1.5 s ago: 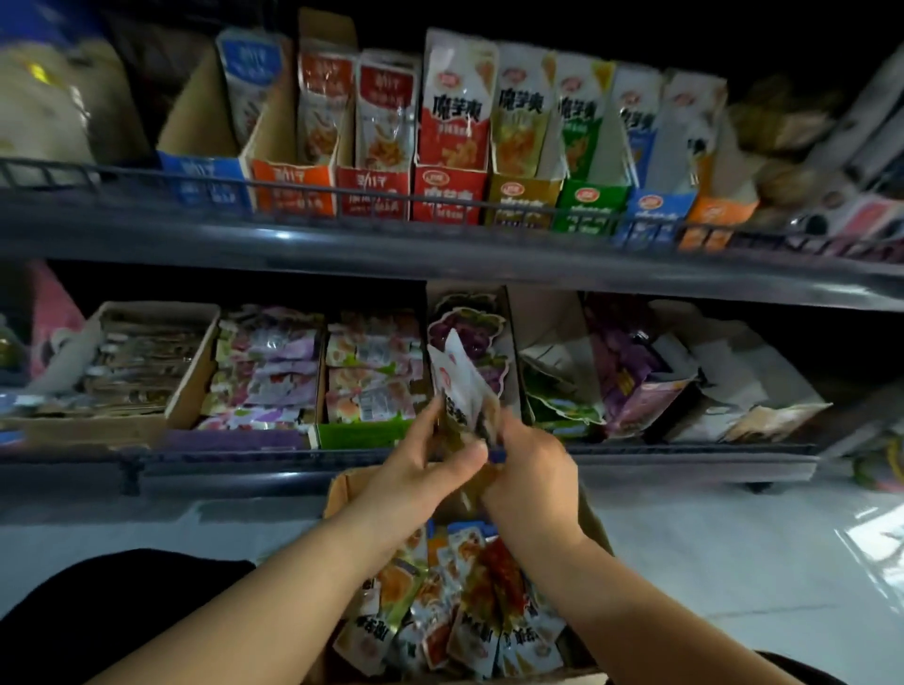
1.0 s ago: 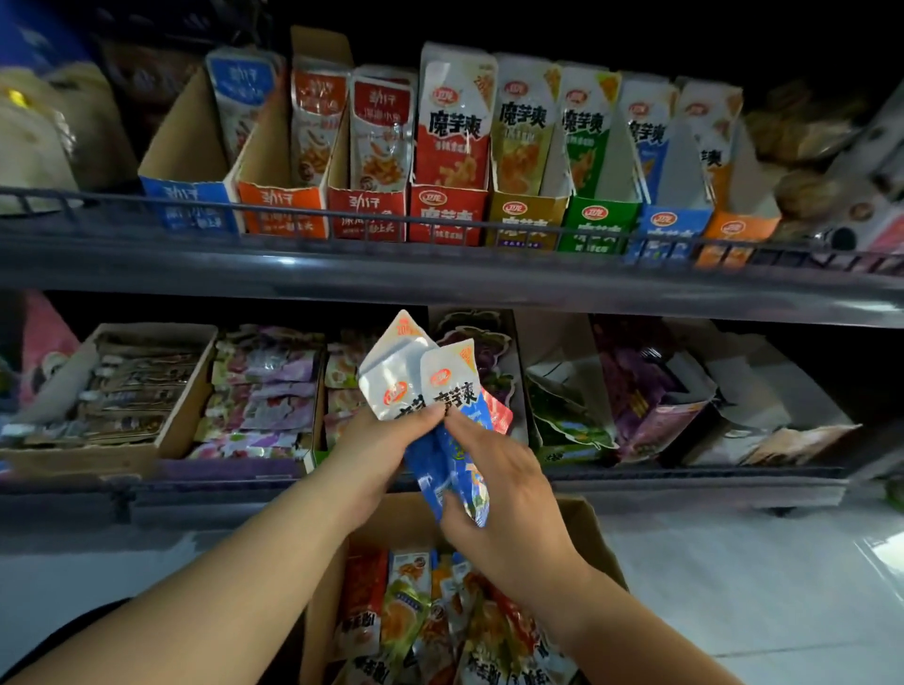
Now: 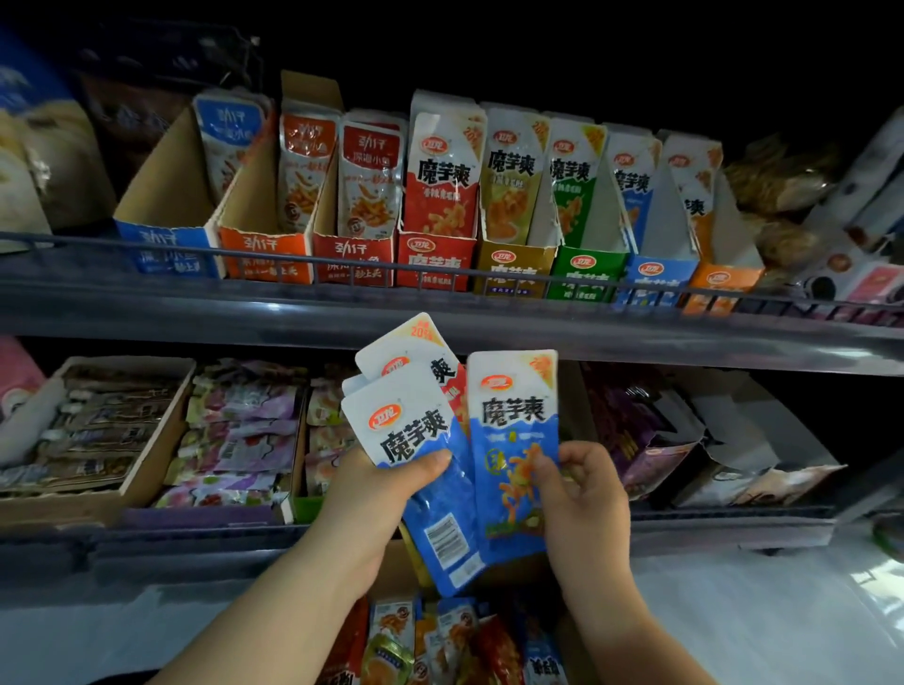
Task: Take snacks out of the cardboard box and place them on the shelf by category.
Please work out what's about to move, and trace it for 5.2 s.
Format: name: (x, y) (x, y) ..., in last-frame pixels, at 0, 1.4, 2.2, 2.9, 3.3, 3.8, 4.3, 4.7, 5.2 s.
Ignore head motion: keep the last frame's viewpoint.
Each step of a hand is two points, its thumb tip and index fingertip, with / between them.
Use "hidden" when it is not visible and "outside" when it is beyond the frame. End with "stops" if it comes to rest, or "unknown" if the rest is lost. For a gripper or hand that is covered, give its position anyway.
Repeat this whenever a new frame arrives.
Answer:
blue konjac snack packet: (514, 452) (651, 184) (638, 197) (632, 179) stops
blue konjac snack packet: (421, 477) hidden (455, 403) (443, 399) (444, 410) (481, 399) (542, 370) (484, 362) (486, 391)
red konjac snack packet: (427, 367) hidden (497, 353) (489, 350) (479, 347) (442, 379) (456, 382) (454, 392) (441, 396)
yellow konjac snack packet: (353, 386) hidden (402, 328) hidden hidden (413, 377) (403, 382) (409, 381) (402, 378)
right hand: (531, 449)/(541, 462) (668, 197)/(672, 166) (644, 186)/(678, 153) (605, 211)/(608, 190) (457, 422)/(488, 361) (488, 408)/(506, 414) (555, 383)/(566, 392) (472, 407)/(484, 411) (492, 393)/(483, 379)

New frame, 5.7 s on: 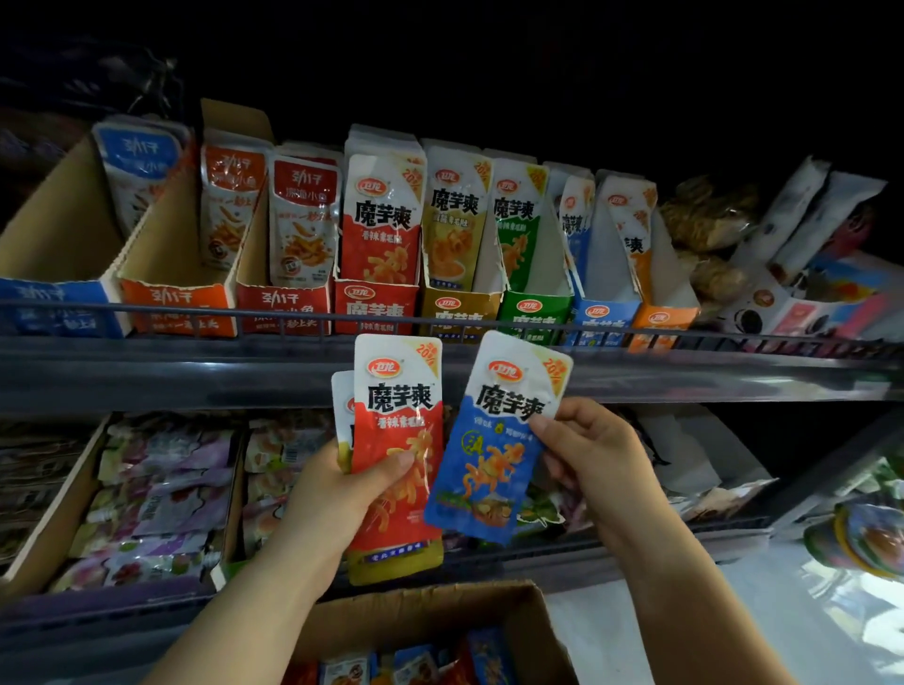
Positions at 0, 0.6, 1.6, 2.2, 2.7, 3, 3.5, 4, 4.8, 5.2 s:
blue konjac snack packet: (497, 438) (661, 189) (576, 232) (567, 218) (573, 227) stops
red konjac snack packet: (395, 441) (412, 437) (406, 433) (408, 433) (394, 423) (394, 424) (360, 435) (408, 173) (388, 224) (389, 227)
yellow konjac snack packet: (346, 438) (363, 426) (359, 423) (359, 424) (345, 416) (341, 413) (302, 425) (273, 438) (266, 428) (338, 427)
left hand: (413, 446)/(405, 436) (431, 441)/(421, 431) (423, 435)/(411, 425) (424, 438)/(407, 431) (411, 425)/(397, 415) (409, 428)/(392, 414) (366, 438)/(345, 417) (281, 424)/(275, 402) (250, 403)/(246, 389) (324, 414)/(322, 411)
right hand: (527, 417)/(532, 427) (690, 186)/(694, 196) (587, 242)/(602, 161) (562, 254)/(581, 159) (574, 236)/(609, 152) (507, 313)/(533, 267) (371, 390)/(369, 372) (426, 142)/(437, 137) (408, 226)/(447, 181) (370, 356)/(366, 333)

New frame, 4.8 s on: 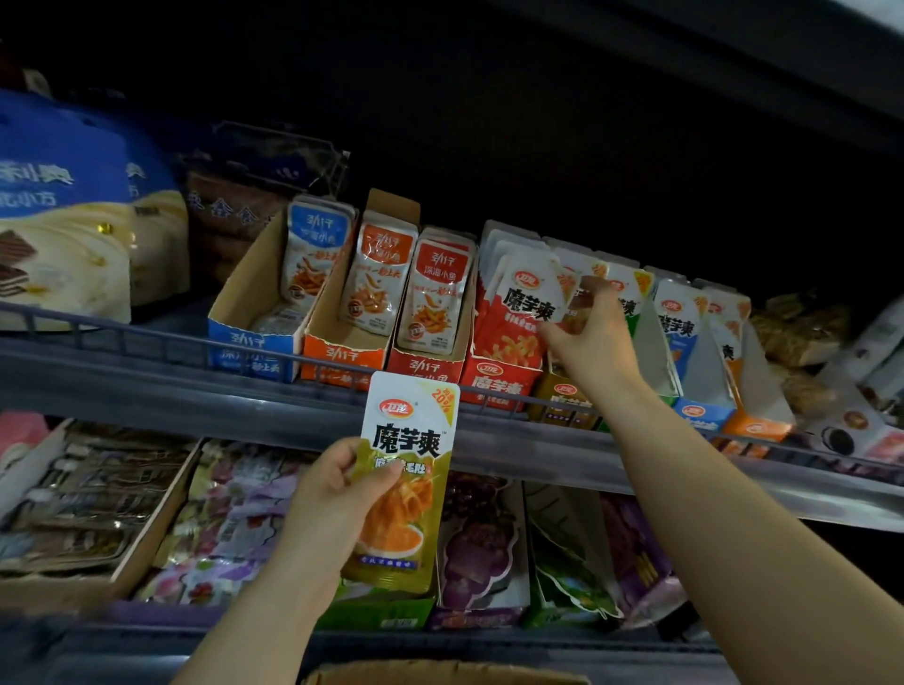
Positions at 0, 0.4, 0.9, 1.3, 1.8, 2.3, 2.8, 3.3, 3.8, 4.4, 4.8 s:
yellow konjac snack packet: (401, 482) (467, 492) (597, 407) (657, 286) (579, 327) (569, 313) (578, 319) stops
left hand: (404, 460)/(403, 446) (463, 479)/(466, 477) (474, 441)/(477, 405) (449, 432)/(423, 356) (436, 446)/(423, 370) (423, 477)/(420, 386) (440, 454)/(430, 369) (531, 616)/(548, 592) outside/(360, 683) outside outside
right hand: (541, 316)/(576, 281) (513, 433)/(513, 413) (637, 366)/(635, 371) (713, 262)/(704, 261) (606, 288)/(611, 259) (581, 290)/(595, 244) (623, 297)/(634, 256) (617, 627)/(596, 606) outside outside outside

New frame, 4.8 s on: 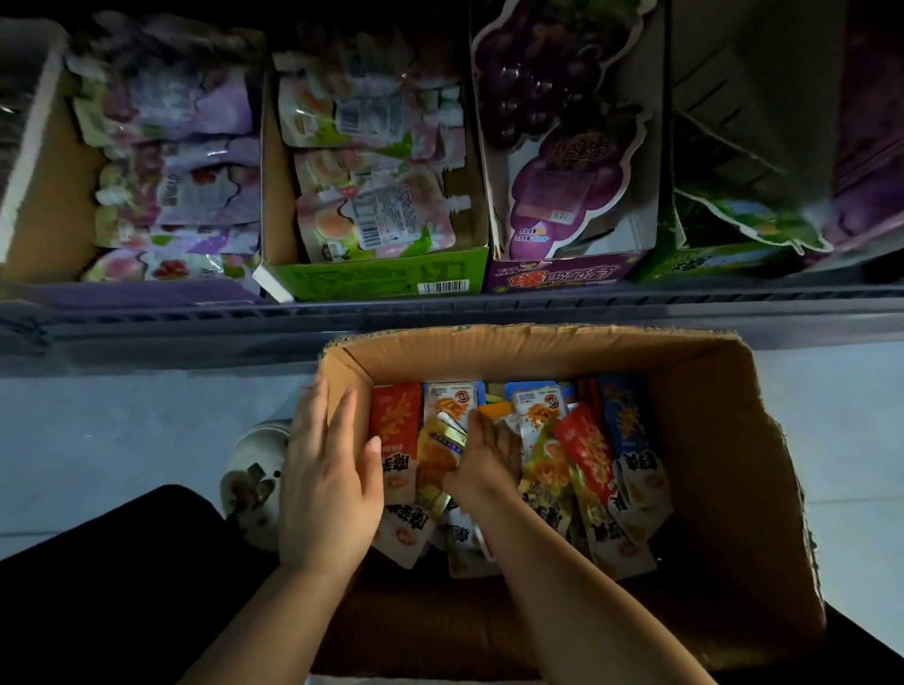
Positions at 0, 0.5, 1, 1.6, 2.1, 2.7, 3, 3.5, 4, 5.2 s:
red konjac snack packet: (395, 441) (390, 427) (419, 436) (574, 386) hidden hidden hidden hidden hidden hidden
yellow konjac snack packet: (427, 487) (395, 535) (437, 533) (591, 639) hidden hidden hidden hidden hidden hidden
left hand: (374, 435)/(347, 398) (361, 431)/(346, 393) (363, 429)/(344, 395) (386, 346)/(373, 302) unknown
right hand: (433, 466)/(475, 404) (385, 456)/(414, 432) (434, 471)/(441, 446) (570, 464)/(570, 424) unknown

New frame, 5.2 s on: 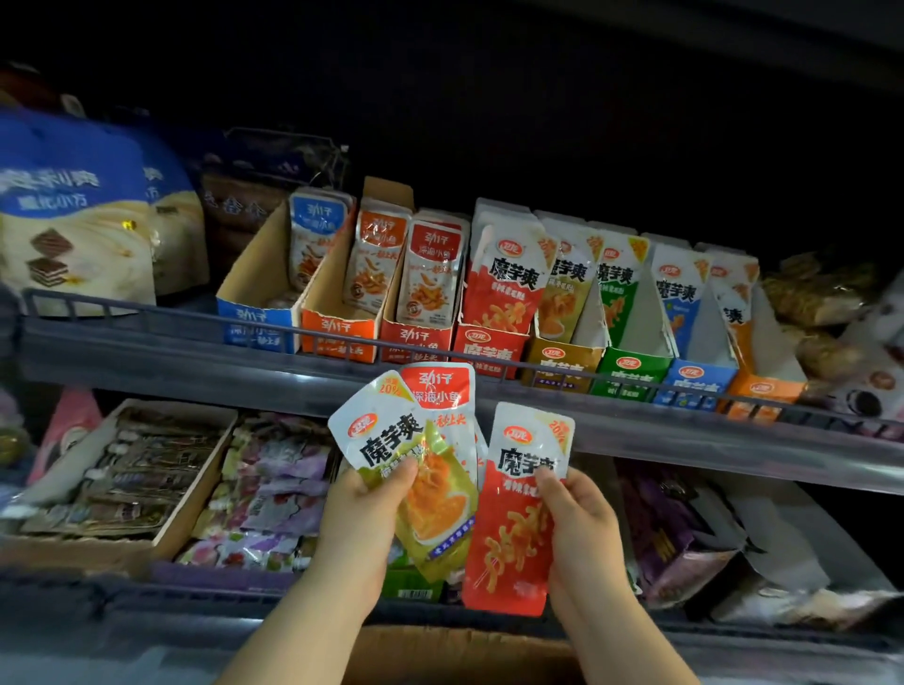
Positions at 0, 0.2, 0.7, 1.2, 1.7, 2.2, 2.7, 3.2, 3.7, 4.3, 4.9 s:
red konjac snack packet: (518, 508) (558, 427) (538, 233) (508, 281) (516, 270) stops
yellow konjac snack packet: (408, 476) (392, 465) (378, 447) (384, 443) (391, 442) (393, 434) (448, 411) (529, 376) (632, 229) (563, 287) (569, 243)
red and white fish snack packet: (446, 412) (429, 402) (416, 382) (426, 380) (435, 380) (437, 373) (405, 419) (474, 328) (484, 215) (491, 244) (504, 239)
orange and white fish snack packet: (476, 473) (473, 508) (458, 489) (461, 484) (467, 484) (435, 529) (442, 514) (483, 431) (485, 296) (488, 316) (491, 316)
left hand: (416, 455)/(421, 449) (394, 442)/(401, 439) (381, 428)/(388, 413) (388, 424)/(397, 413) (396, 424)/(403, 409) (399, 422)/(405, 407) (444, 443)/(438, 392) (486, 382)/(488, 343) (468, 260)/(470, 227) (472, 281)/(481, 254) (480, 278)/(479, 252)
right hand: (533, 466)/(526, 482) (566, 392)/(566, 401) (553, 210)/(562, 205) (507, 280)/(533, 292) (457, 361)/(470, 340) (402, 449)/(439, 399) (449, 414)/(449, 390) (546, 361)/(547, 380) (628, 253)/(636, 245) (570, 285)/(575, 278) (584, 249)/(611, 216)

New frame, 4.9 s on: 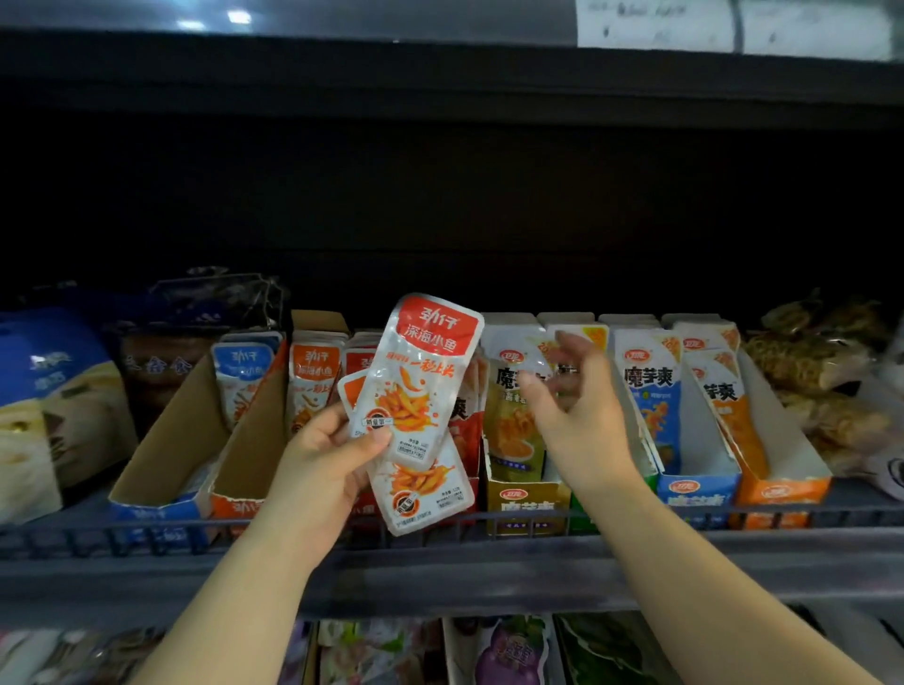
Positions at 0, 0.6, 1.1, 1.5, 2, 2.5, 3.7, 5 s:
red and white fish snack packet: (417, 381) (503, 393) (384, 373) (354, 370) (377, 401) (373, 433) (364, 432) (364, 432)
orange and white fish snack packet: (415, 477) (409, 482) (239, 469) (233, 471) (238, 470) (240, 471) (242, 459) (306, 404)
left hand: (393, 435)/(393, 398) (391, 440)/(405, 427) (223, 428)/(238, 417) (213, 432)/(233, 424) (217, 432)/(233, 423) (219, 434)/(231, 424) (194, 430)/(210, 419) (246, 506)/(263, 488)
right hand: (515, 372)/(542, 326) (519, 397)/(519, 402) (380, 374)/(379, 361) (363, 366)/(349, 373) (383, 408)/(380, 406) (356, 400)/(350, 376) (262, 421)/(253, 407) (312, 374)/(330, 325)

